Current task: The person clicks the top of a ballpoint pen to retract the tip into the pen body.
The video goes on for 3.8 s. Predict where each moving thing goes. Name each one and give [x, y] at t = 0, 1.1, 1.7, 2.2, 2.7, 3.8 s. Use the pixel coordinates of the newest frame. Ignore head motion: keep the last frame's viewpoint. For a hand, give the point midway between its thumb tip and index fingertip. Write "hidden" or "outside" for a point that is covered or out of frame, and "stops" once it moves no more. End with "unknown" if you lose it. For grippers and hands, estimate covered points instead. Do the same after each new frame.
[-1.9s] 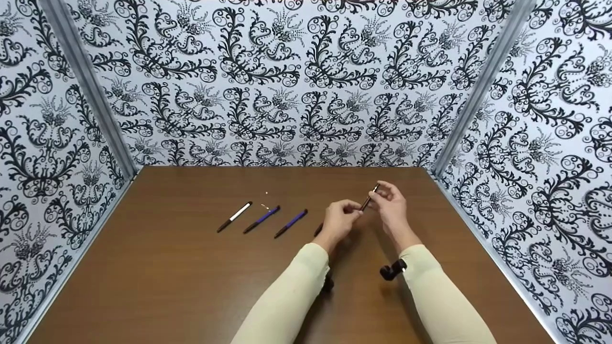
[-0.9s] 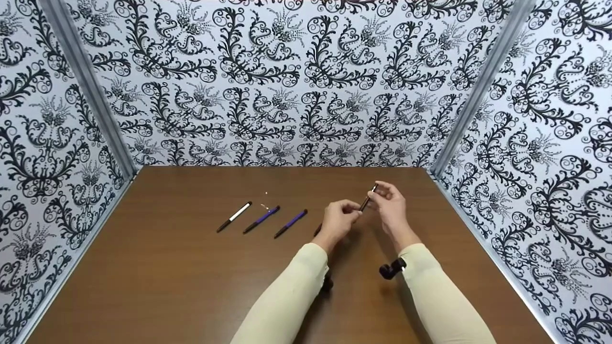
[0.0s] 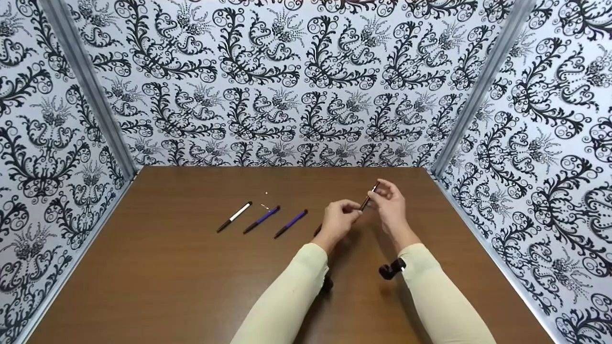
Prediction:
black ballpoint pen: [369, 198] [369, 200] [367, 206] [366, 213] [361, 220] [360, 225]
left hand: [363, 213] [362, 215] [362, 221] [361, 227] [358, 231] [355, 237]
right hand: [375, 189] [376, 190] [381, 195] stops

